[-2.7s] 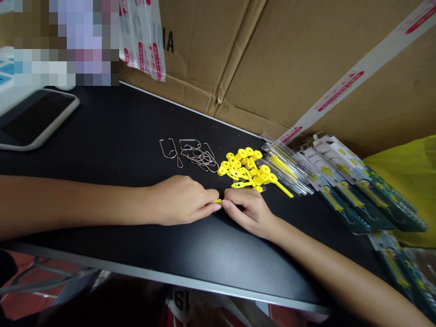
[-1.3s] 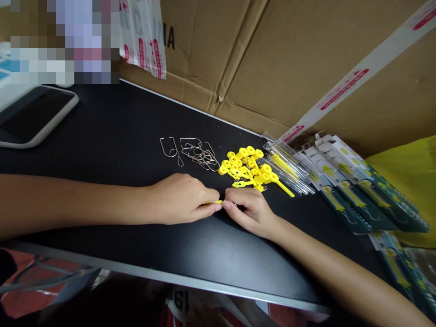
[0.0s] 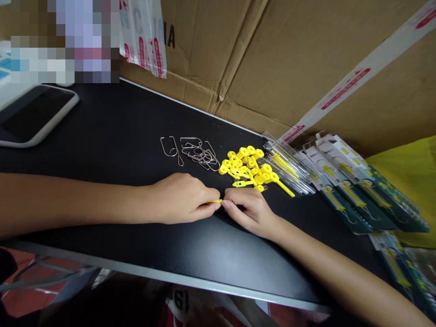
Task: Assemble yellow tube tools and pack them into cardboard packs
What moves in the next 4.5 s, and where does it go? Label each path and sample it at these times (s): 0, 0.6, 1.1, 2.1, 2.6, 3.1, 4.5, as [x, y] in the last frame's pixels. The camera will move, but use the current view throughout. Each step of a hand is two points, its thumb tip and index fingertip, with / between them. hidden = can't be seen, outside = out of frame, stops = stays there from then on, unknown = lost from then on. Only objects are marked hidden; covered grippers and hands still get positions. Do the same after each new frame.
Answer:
left hand: [215, 205]/[200, 208] [211, 202]/[202, 206] [211, 204]/[200, 205] [216, 203]/[202, 202] [217, 203]/[202, 204] [212, 204]/[202, 202] [214, 203]/[210, 200]

